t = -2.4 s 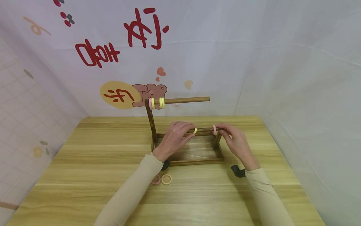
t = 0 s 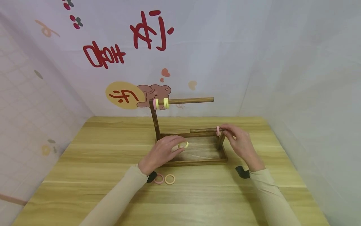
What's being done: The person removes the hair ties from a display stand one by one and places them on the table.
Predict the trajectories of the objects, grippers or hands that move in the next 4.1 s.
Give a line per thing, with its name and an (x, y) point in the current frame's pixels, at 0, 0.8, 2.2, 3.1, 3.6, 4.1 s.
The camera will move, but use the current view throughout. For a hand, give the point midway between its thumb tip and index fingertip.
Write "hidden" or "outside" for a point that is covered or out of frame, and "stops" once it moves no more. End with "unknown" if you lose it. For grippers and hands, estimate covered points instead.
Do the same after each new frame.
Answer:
yellow hair tie: (184, 145) (181, 161) (181, 173) (181, 178) stops
left hand: (187, 146) (183, 164) (183, 177) (183, 181) (183, 180) (186, 170)

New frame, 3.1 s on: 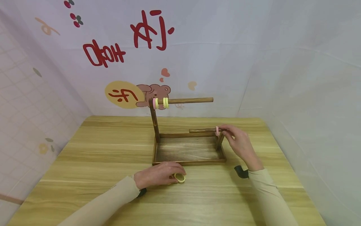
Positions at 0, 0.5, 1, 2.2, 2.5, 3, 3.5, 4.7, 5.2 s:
left hand: (182, 181) (182, 180) (185, 170) (197, 149) (202, 142) (212, 134) (218, 132) stops

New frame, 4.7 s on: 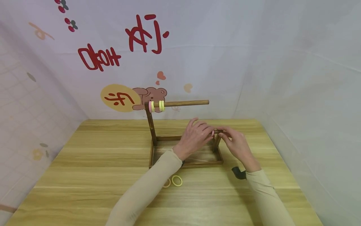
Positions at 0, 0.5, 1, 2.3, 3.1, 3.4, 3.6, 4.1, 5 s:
pink hair tie: (213, 133) (211, 133) (209, 133) (206, 133) (203, 133) (203, 133) (202, 133) (200, 133) (198, 134)
left hand: (214, 133) (213, 134) (211, 133) (206, 135) (204, 135) (203, 135) (203, 135) (201, 135) (198, 135)

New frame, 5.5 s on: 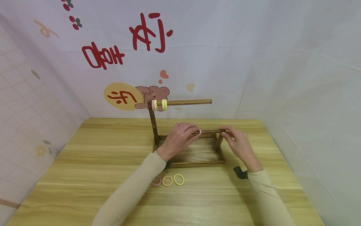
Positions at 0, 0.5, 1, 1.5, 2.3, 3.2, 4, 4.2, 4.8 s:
pink hair tie: (199, 132) (198, 133) (195, 133) (193, 133) (189, 134) (185, 142) (185, 159) (186, 162) (189, 174)
left hand: (200, 134) (198, 134) (196, 135) (194, 135) (190, 135) (186, 144) (187, 161) (188, 165) (192, 176)

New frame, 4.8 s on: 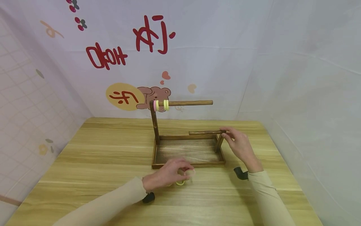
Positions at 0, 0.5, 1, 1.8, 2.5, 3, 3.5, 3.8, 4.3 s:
pink hair tie: (190, 173) (192, 179) stops
left hand: (193, 175) (195, 181) (197, 182) (195, 178) (183, 158) (165, 134) (154, 114) (151, 109) (150, 104)

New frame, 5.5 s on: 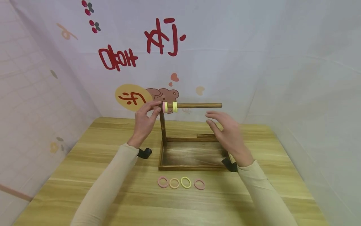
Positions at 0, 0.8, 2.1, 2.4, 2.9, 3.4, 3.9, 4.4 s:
yellow hair tie: (176, 107) (176, 107) (176, 107) (176, 107) (178, 107) (180, 107) (183, 106) (186, 106)
right hand: (207, 119) (179, 110) (175, 108) (175, 109) (177, 108) (179, 107) (182, 107) (186, 107)

